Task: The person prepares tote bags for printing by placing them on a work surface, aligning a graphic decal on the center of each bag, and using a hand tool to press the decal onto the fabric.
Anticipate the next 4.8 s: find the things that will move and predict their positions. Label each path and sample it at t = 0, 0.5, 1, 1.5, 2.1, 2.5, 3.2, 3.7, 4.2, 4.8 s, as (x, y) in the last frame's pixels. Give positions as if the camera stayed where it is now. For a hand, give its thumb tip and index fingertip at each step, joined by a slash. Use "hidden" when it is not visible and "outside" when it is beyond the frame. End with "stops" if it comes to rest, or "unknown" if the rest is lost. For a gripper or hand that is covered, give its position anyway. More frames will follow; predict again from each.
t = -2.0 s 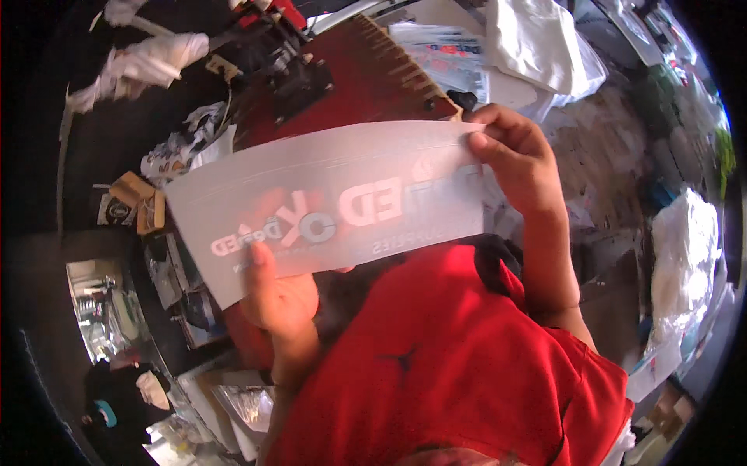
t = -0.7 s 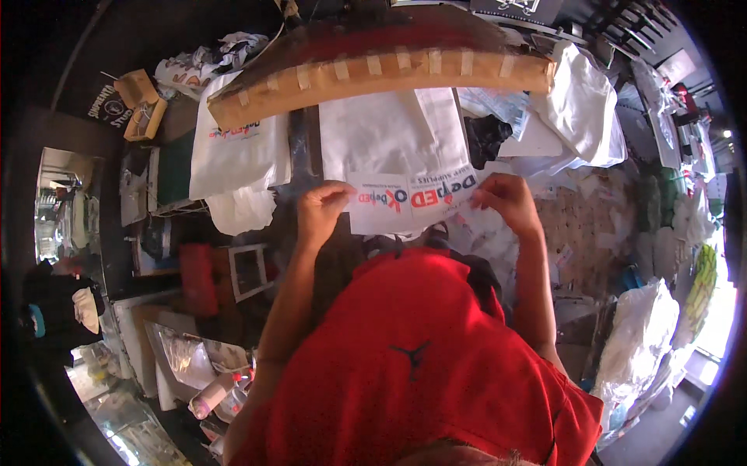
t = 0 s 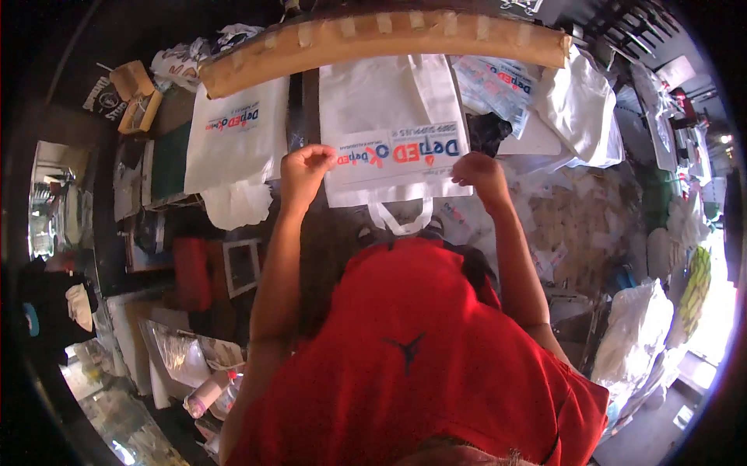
translucent printed decal sheet: (394, 153) (394, 142) (394, 142) (394, 142) (394, 142) (390, 140) (391, 111) (396, 109) (393, 111) (388, 111)
white tote bag: (391, 128) (393, 135) (395, 143) (395, 142) (391, 141) stops
left hand: (333, 156)/(333, 151) (341, 125)/(330, 122) (332, 125)/(319, 131) (336, 120)/(320, 113) (348, 124)/(333, 115) (351, 157)/(338, 159) (334, 164)/(321, 163) (414, 158)/(397, 126) stops
right hand: (460, 169)/(458, 165) (452, 112)/(465, 114) (448, 107)/(459, 106) (450, 105)/(448, 94) (435, 103)/(438, 93) (427, 145)/(439, 131) (431, 106)/(443, 102) (430, 106)/(442, 104) (433, 108)/(441, 104) (413, 149)/(429, 120)

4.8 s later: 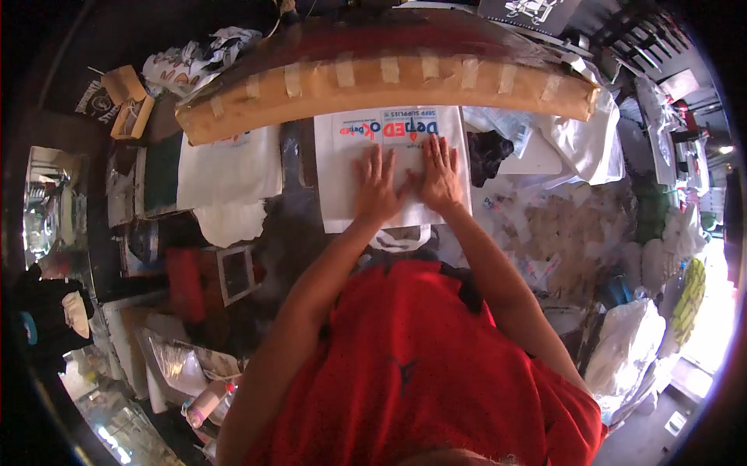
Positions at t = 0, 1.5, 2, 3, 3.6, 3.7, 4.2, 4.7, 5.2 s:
red heat press lid with wrapped handle: (388, 54) (388, 54) (388, 54) (388, 54) (393, 52) (391, 50) (369, 146) (391, 124) (394, 122)
left hand: (411, 181)/(392, 149) (410, 179)/(394, 148) (410, 181)/(395, 149) (407, 180)/(396, 148) (408, 178)/(397, 147) (408, 178)/(396, 147) (405, 377)/(457, 333) (407, 194)/(405, 158) (392, 180)/(389, 156)
right hand: (413, 170)/(430, 140) (412, 170)/(430, 139) (456, 254)/(452, 232) (499, 100)/(513, 90) (470, 49)/(496, 49) (458, 31)/(488, 33) (375, 145)/(420, 88) (390, 209)/(396, 204) (493, 137)/(489, 137)

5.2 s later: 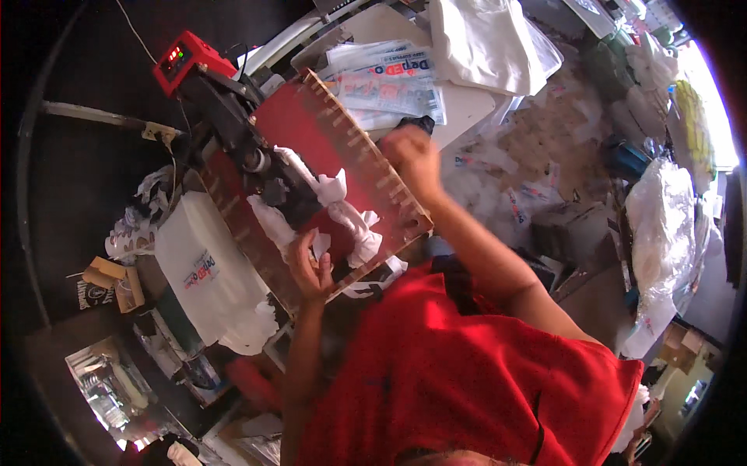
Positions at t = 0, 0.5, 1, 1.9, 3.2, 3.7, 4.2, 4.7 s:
black cloth: (417, 126) (398, 152) (467, 196) (401, 257) (359, 248) (344, 231) (341, 249) (346, 261)
left hand: (327, 251)/(313, 231) (317, 251)/(306, 235) (322, 236)/(313, 225) (415, 269)/(409, 235) (354, 297)/(340, 255) (349, 266)/(320, 241) (290, 193)/(259, 177) (298, 186)/(260, 174)
right hand: (388, 151)/(386, 152) (397, 186)/(385, 167) (485, 196)/(478, 190) (425, 224)/(401, 231) (363, 294)/(358, 237) (327, 271)/(331, 225) (328, 274)/(320, 246) (344, 289)/(318, 262)

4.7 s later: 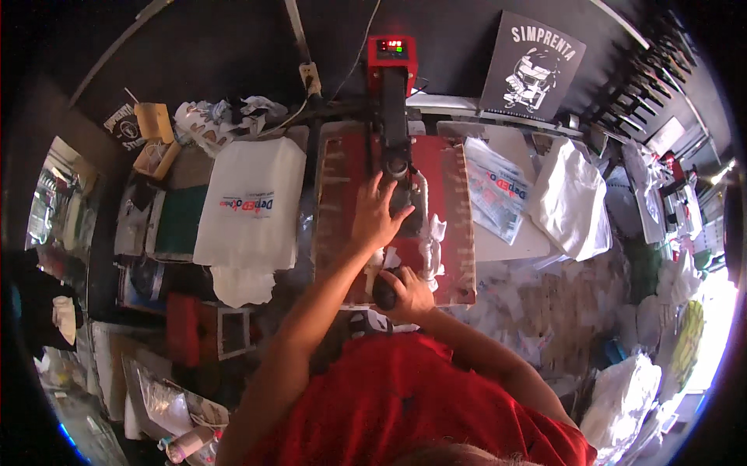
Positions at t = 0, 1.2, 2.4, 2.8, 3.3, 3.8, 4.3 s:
red heat press lid with wrapped handle: (397, 213) (398, 220) (417, 223) (381, 179) stops
black cloth: (386, 289) (383, 260) (435, 373) (429, 343) (402, 275) (381, 222) (373, 205)
left hand: (411, 208)/(393, 177) (386, 166)/(381, 170) (431, 307)/(435, 289) (397, 316)/(396, 299) (389, 305)/(390, 277) (395, 310)/(389, 280) (398, 309)/(389, 279)
right hand: (377, 306)/(382, 270) (368, 289)/(393, 244) (445, 365)/(411, 362) (422, 353)/(423, 331) (384, 223)/(386, 208) (369, 210)/(367, 192) (370, 204)/(371, 187)

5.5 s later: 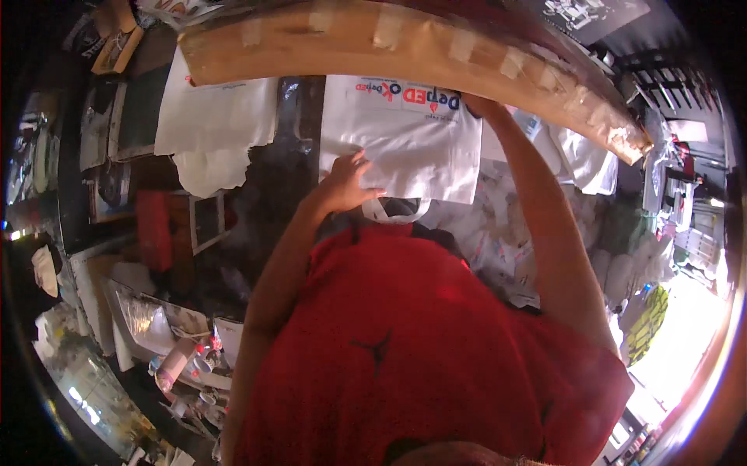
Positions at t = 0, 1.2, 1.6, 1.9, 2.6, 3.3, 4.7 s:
black cloth: (470, 106) (435, 116) (358, 93) (425, 101) (346, 95) (368, 98) (365, 78)
left hand: (380, 196)/(366, 163) (363, 190)/(348, 157) (358, 189)/(345, 157) (355, 190)/(341, 158) (359, 189)/(345, 158) (352, 135)/(336, 111) (352, 139)/(344, 107)
right hand: (453, 83)/(456, 72) (435, 116)/(433, 105) (356, 96)/(357, 84) (427, 90)/(428, 81) (351, 108)/(349, 97) (363, 86)/(360, 75) (356, 80)/(358, 65)

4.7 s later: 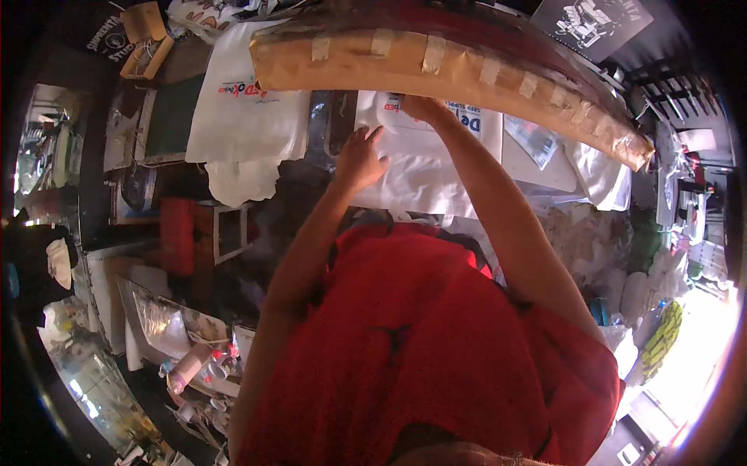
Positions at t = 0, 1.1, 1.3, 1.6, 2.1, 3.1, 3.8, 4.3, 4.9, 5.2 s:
translucent printed decal sheet: (444, 115) (511, 215) (540, 239) stops
red heat press lid with wrapped handle: (455, 52) (455, 52) (455, 52) (455, 52) (455, 52) (438, 123) (431, 117) (416, 119) (421, 116) (422, 118)
black cloth: (400, 99) (521, 243) (515, 236) (504, 222) (520, 162) stops
left hand: (386, 156)/(379, 126) (387, 161)/(380, 130) (381, 161)/(373, 132) (379, 158)/(369, 131) (519, 453)/(556, 440) (500, 404)/(504, 392) (450, 199)/(445, 171) (436, 194)/(431, 167) (444, 191)/(441, 168) (440, 192)/(437, 170)
right hand: (392, 100)/(393, 86) (521, 238)/(528, 236) (490, 283)/(486, 276) (500, 214)/(505, 205) (649, 129)/(663, 123) (481, 170)/(464, 155) (420, 202)/(425, 189) (415, 193)/(422, 187) stops

